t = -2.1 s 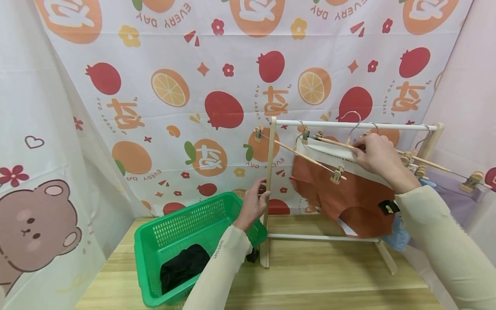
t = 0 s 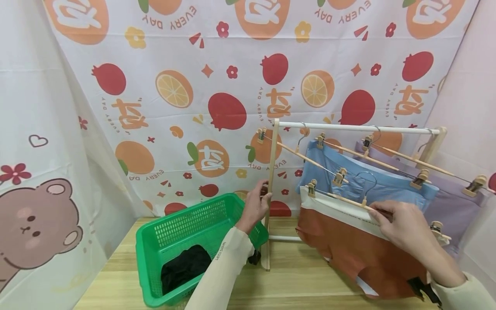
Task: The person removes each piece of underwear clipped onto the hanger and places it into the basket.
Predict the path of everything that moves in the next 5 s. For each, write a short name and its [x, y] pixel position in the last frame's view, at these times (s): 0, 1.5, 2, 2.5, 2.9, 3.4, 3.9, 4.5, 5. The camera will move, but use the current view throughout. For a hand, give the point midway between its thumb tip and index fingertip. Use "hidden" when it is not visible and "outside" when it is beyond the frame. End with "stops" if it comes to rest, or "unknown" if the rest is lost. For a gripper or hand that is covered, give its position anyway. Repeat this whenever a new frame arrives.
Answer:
rust-orange underwear with white waistband: [360, 248] [305, 250] [294, 250] [293, 252] [288, 254] [290, 254] stops
wooden clip hanger: [363, 206] [310, 215] [300, 216] [298, 219] [297, 221] [297, 222] [296, 222] stops
left hand: [259, 188] [246, 205] [237, 209] [236, 212] [234, 215] stops
right hand: [357, 211] [304, 222] [292, 221] [289, 225] [288, 227] [289, 229] [287, 228] stops

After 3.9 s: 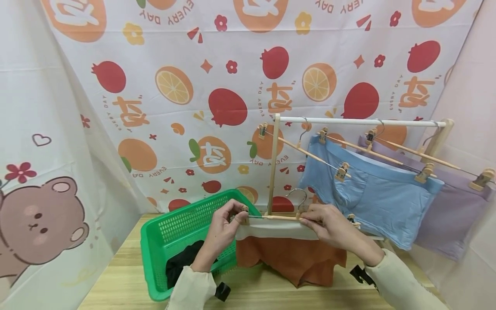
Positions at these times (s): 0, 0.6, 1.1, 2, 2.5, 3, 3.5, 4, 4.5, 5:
rust-orange underwear with white waistband: [291, 251] [291, 252] [291, 254] [305, 264] [304, 267] [303, 266] stops
wooden clip hanger: [298, 218] [296, 219] [294, 219] [293, 219] [291, 220] [288, 222] [288, 222] [286, 222] [285, 221] [282, 220]
left hand: [235, 213] [234, 214] [232, 214] [237, 209] [260, 225] [270, 226] [270, 222] stops
right hand: [288, 224] [287, 226] [284, 226] [284, 226] [280, 226] [277, 228] [276, 230] [275, 230] [275, 225] [290, 210]

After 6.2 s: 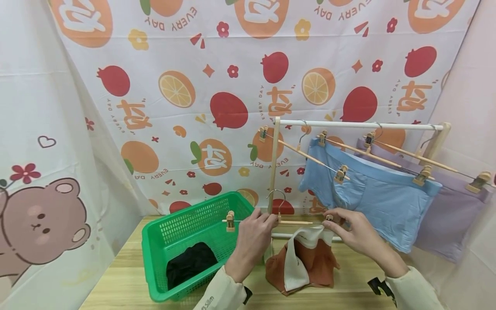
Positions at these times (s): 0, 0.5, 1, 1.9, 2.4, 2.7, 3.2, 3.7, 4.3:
rust-orange underwear with white waistband: [302, 262] [302, 262] [301, 262] [304, 276] stops
right hand: [311, 222] [310, 221] [312, 221] [310, 221] [305, 216] [298, 214] [283, 220] [278, 226] [278, 229]

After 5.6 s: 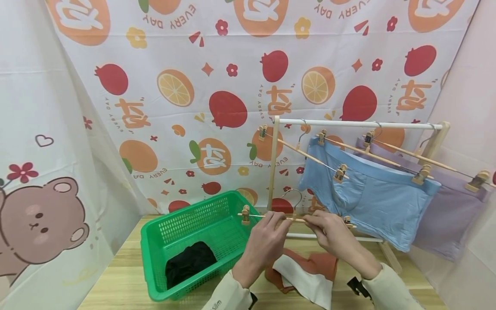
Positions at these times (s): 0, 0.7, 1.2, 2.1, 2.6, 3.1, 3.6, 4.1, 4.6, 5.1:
rust-orange underwear with white waistband: [305, 275] [305, 275] [313, 274] [312, 278] [311, 270] [312, 254] [296, 238] [267, 219] [242, 211] [229, 213]
wooden clip hanger: [297, 220] [313, 209] [313, 205] [318, 205] stops
left hand: [277, 227] [286, 251] [291, 262] [293, 279] [289, 268] [288, 253] [275, 237] [248, 217] [222, 208] [209, 210]
right hand: [292, 224] [306, 214] [312, 210] [316, 209] stops

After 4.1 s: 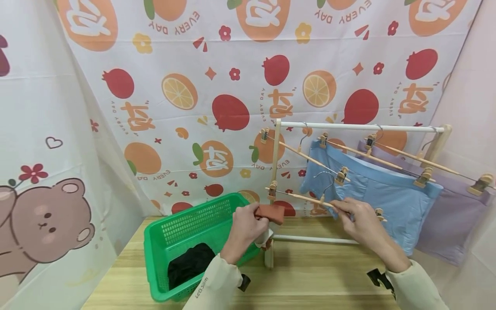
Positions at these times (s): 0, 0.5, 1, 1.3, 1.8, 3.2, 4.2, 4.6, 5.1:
rust-orange underwear with white waistband: [267, 220] [244, 212] [230, 214] [229, 217] [226, 217] [232, 219] [222, 216] stops
wooden clip hanger: [322, 202] [321, 203] [320, 205] [319, 205] [319, 205] [316, 205] [325, 207] [331, 212] [340, 215]
left hand: [249, 219] [224, 209] [211, 212] [207, 214] [204, 215] [217, 222] [259, 184] [262, 185] [262, 186]
right hand: [320, 208] [319, 209] [319, 211] [317, 211] [317, 211] [314, 211] [323, 212] [329, 218] [338, 221]

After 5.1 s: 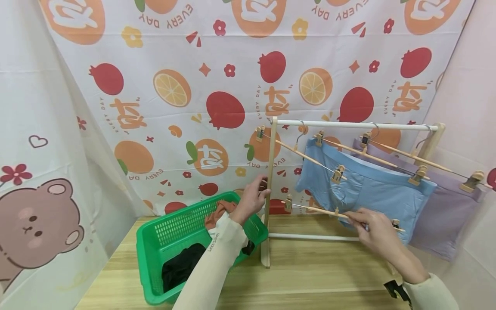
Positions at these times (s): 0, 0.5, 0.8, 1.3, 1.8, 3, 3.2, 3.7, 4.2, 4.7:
wooden clip hanger: [336, 214] [346, 207] [347, 191] [347, 155] [338, 147] [330, 153] stops
wooden clip hanger: [364, 155] [364, 155] [364, 155] [364, 155] [364, 155] [364, 155] [364, 155] [364, 155] [368, 155] [377, 146]
right hand: [334, 219] [344, 211] [347, 196] [348, 159] [337, 153] [352, 146] [362, 149] [360, 160] [362, 160] [372, 152]

